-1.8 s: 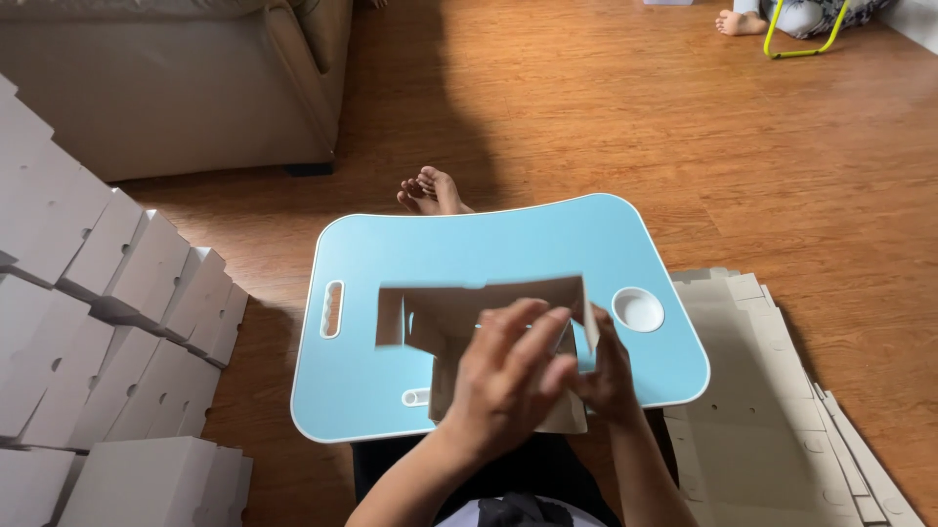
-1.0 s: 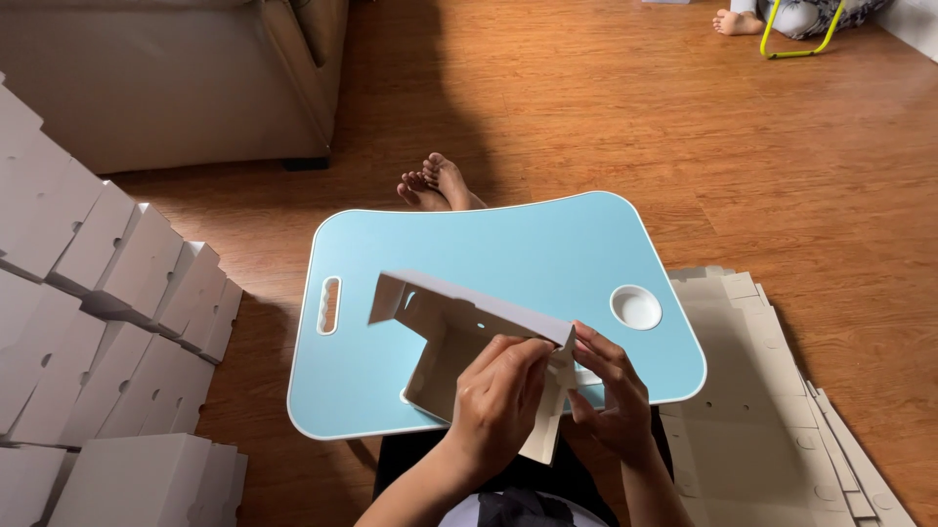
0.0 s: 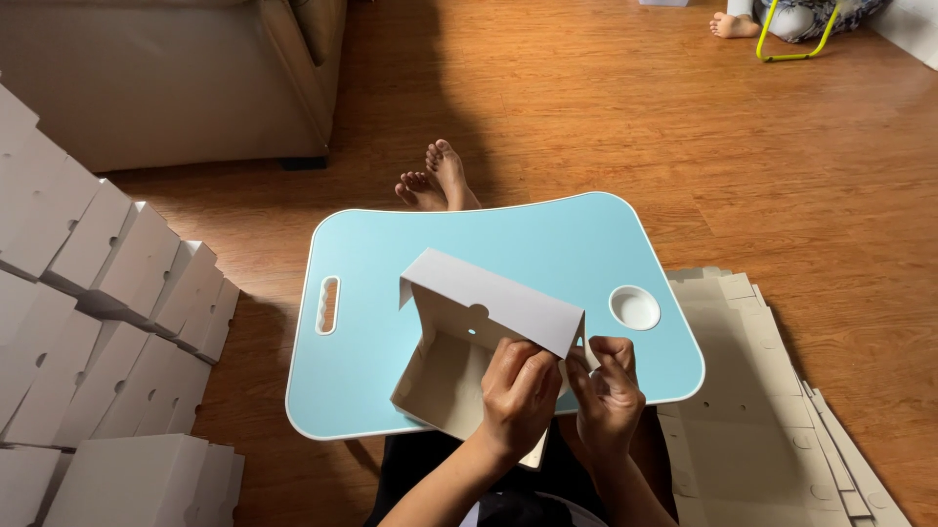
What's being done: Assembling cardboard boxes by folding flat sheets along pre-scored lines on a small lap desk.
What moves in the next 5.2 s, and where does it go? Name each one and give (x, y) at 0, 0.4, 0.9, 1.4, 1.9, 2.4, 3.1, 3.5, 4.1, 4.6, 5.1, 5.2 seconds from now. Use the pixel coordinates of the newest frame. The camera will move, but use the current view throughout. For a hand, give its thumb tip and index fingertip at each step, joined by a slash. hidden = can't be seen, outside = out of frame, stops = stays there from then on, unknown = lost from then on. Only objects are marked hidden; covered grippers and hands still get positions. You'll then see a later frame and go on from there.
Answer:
white cardboard box: (484, 348) (491, 342) (487, 339) (485, 345) (481, 344) (487, 344) (501, 354) (505, 353) (521, 354) (519, 342) (523, 336) (524, 335)
left hand: (554, 358)/(559, 354) (555, 361)/(563, 355) (554, 359)/(558, 356) (558, 364)/(564, 360) (553, 360)/(558, 356) (559, 379)/(572, 346) (493, 445)/(427, 352) (473, 372)/(424, 336) (488, 419)/(448, 343) (467, 379)/(464, 356) (468, 380)/(468, 382) (463, 375)/(463, 375)
right hand: (570, 365)/(575, 348) (570, 363)/(578, 346) (566, 360)/(578, 341) (568, 364)/(581, 362) (567, 365)/(576, 367) (564, 361)/(582, 343) (581, 333)/(585, 312) (578, 350)/(607, 315) (460, 423)/(485, 384) (502, 383)/(520, 405) (506, 370)/(528, 392) (507, 373)/(526, 392)

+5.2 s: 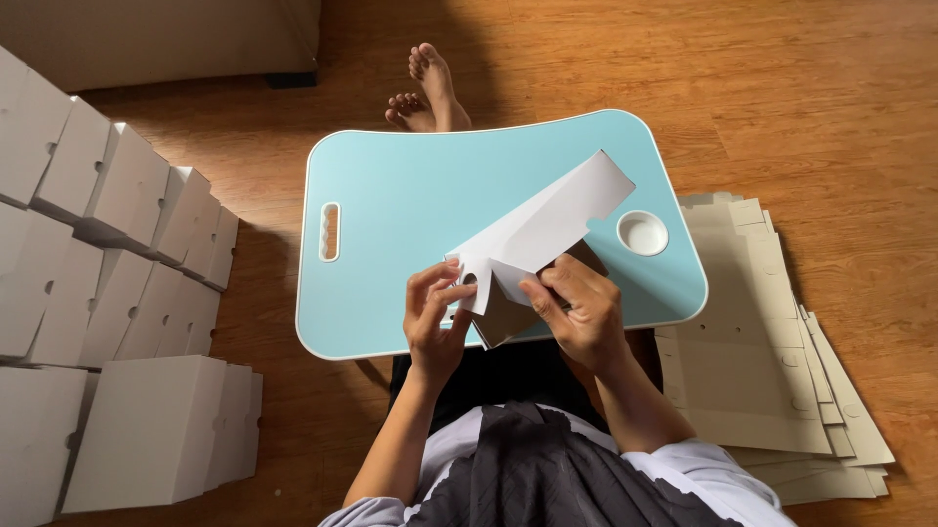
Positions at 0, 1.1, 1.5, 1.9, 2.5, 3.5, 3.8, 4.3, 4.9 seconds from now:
white cardboard box: (539, 246) (543, 254) (546, 259) (550, 262) (560, 273) (561, 273) (533, 249) (506, 199) (502, 197)
left hand: (475, 288)/(475, 286) (491, 284)/(490, 287) (498, 282)/(493, 288) (501, 283)/(496, 289) (515, 300)/(500, 298) (478, 254)/(474, 215) (450, 224)/(450, 180) (439, 204)/(410, 137) (427, 191)/(426, 169)
right hand: (523, 282)/(540, 301) (510, 293)/(521, 309) (517, 302)/(516, 300) (518, 309)/(520, 305) (506, 306)/(513, 310) (574, 320)/(559, 309) (607, 283)/(632, 221) (556, 184)/(555, 169) (563, 172)/(560, 186)

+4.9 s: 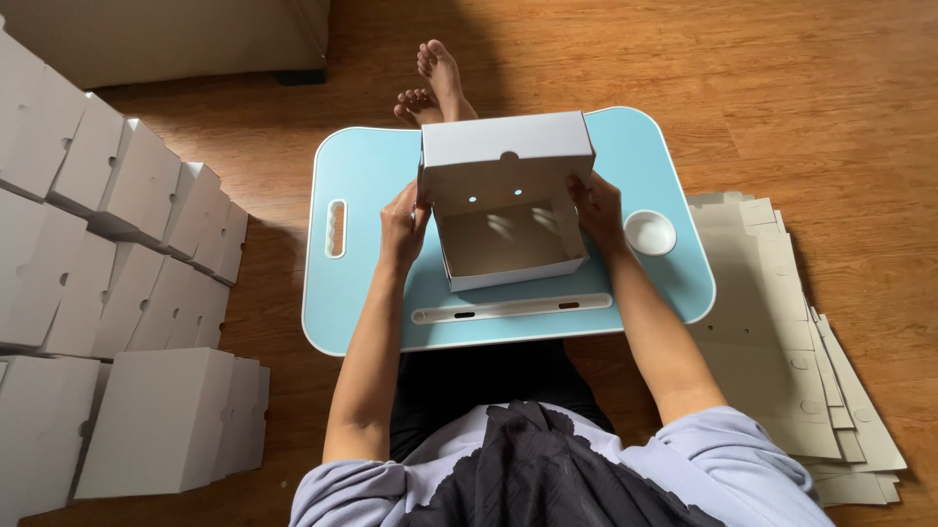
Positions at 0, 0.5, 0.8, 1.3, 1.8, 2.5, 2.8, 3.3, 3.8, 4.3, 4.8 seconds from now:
white cardboard box: (507, 201) (511, 218) (511, 217) (509, 222) (501, 225) (627, 201) (480, 173) (321, 199) (181, 346) stops
flat die-cut cardboard sheet: (742, 325) (742, 325) (742, 325) (742, 325) (742, 325) (742, 325) (742, 325) (742, 325) (742, 325) (742, 325) (610, 138)
left hand: (431, 193)/(431, 171) (432, 197)/(441, 173) (429, 206)/(449, 179) (394, 203)/(394, 148) (475, 259)/(469, 222) (572, 240)/(574, 201) (450, 235)/(428, 204) (342, 264)/(303, 251) (403, 217)/(379, 181) (395, 147)/(359, 123) (496, 133)/(472, 91)
right hand: (570, 176)/(567, 189) (572, 174)/(569, 165) (556, 197)/(556, 164) (601, 179)/(598, 144) (559, 245)/(553, 214) (654, 272)/(673, 229) (559, 200)/(571, 155) (450, 186)/(433, 146) (445, 185)/(435, 161) (547, 73)/(539, 47) (545, 193)/(555, 159)

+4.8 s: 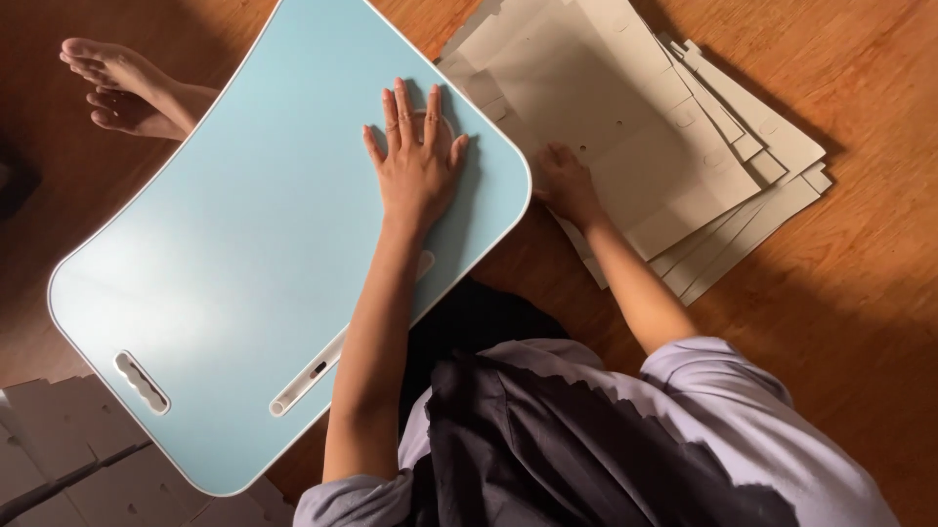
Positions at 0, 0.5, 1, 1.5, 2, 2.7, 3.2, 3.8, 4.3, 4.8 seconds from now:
flat die-cut cardboard sheet: (601, 132) (603, 143) (685, 198) (556, 204) (493, 200) (501, 208) (509, 205) (513, 198) stops
left hand: (466, 137)/(435, 87) (473, 153)/(444, 102) (554, 184)/(547, 148) (488, 176)/(461, 135) (434, 244)/(431, 178) (445, 342)/(451, 317) (447, 329)/(452, 324) (513, 336)/(532, 316) (526, 339)/(536, 284) (528, 341)/(532, 286)
right hand: (532, 191)/(541, 151) (562, 174)/(572, 186) (746, 167)/(734, 171) (474, 216)/(480, 217) (552, 343)/(544, 274) (571, 340)/(564, 317) (610, 300)/(601, 303) (608, 274)/(602, 275) (581, 274)/(584, 253) (513, 341)/(527, 279)

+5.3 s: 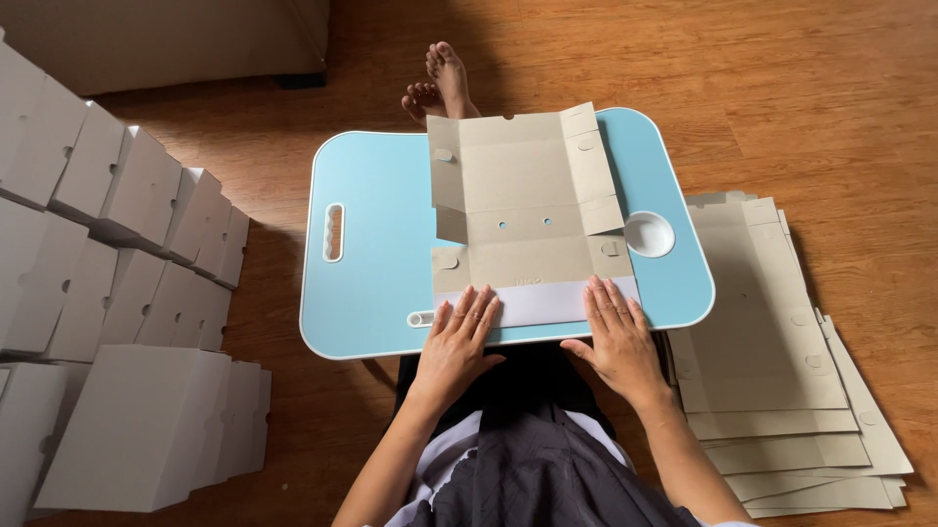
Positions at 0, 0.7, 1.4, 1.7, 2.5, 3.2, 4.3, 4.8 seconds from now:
flat die-cut cardboard sheet: (525, 222) (524, 224) (527, 242) (532, 234) (520, 213) (520, 200) (504, 202) (505, 201)
left hand: (499, 361)/(498, 298) (485, 345)/(494, 297) (447, 339)/(461, 321) (457, 309)/(462, 296) (434, 223)/(428, 220) (531, 237)/(532, 210) (514, 222)/(509, 190) (488, 207)/(475, 185)
right hand: (562, 345)/(586, 289) (588, 348)/(594, 286) (620, 331)/(607, 319) (638, 296)/(634, 285) (587, 188)/(600, 174) (509, 202)/(512, 179) (524, 147)/(528, 131) (523, 138)/(528, 117)

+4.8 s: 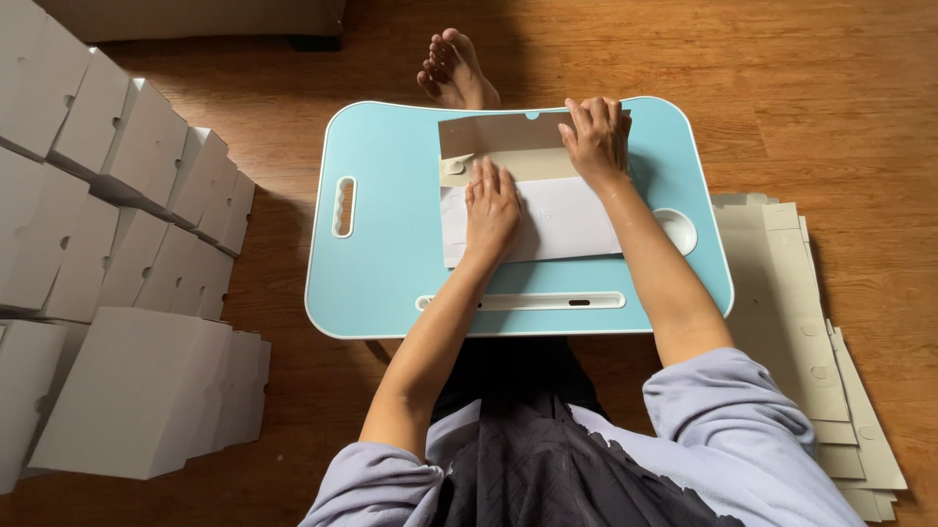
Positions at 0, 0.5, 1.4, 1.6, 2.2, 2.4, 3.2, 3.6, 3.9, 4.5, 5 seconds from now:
flat die-cut cardboard sheet: (533, 190) (539, 208) stops
left hand: (516, 196)/(503, 170) (500, 188)/(484, 187) (532, 196)/(526, 165) (529, 194)/(525, 163) (493, 182)/(486, 154) (493, 181)/(487, 154) (555, 191)/(550, 159) (488, 185)/(484, 155) (480, 183)/(475, 153) (481, 182)/(476, 151) (506, 180)/(474, 152)
right hand: (559, 123)/(567, 101) (589, 157)/(582, 156) (535, 191)/(530, 169) (532, 186)/(538, 159) (542, 176)/(551, 152) (499, 180)/(502, 152) (584, 164)/(600, 141) (584, 166)/(601, 142) (514, 185)/(519, 157) (575, 169)/(594, 144) (534, 176)/(555, 151)

